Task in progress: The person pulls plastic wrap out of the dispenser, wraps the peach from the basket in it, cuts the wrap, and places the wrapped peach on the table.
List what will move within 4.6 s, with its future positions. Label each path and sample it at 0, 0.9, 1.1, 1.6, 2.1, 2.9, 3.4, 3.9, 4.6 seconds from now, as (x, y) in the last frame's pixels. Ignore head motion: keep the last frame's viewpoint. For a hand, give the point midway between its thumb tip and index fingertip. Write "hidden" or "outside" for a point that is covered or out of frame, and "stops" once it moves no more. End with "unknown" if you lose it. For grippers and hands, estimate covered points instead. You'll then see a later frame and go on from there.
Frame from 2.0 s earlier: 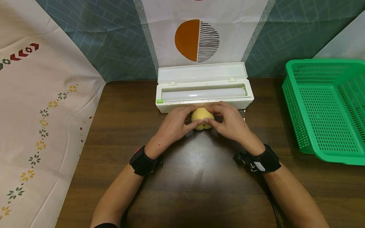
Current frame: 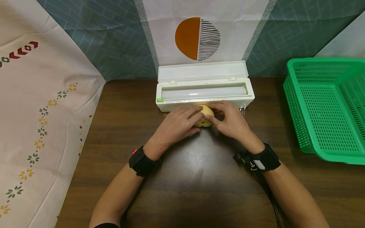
right hand: (204, 111) (203, 112) (204, 111) (205, 111) (205, 111) (205, 120) stops

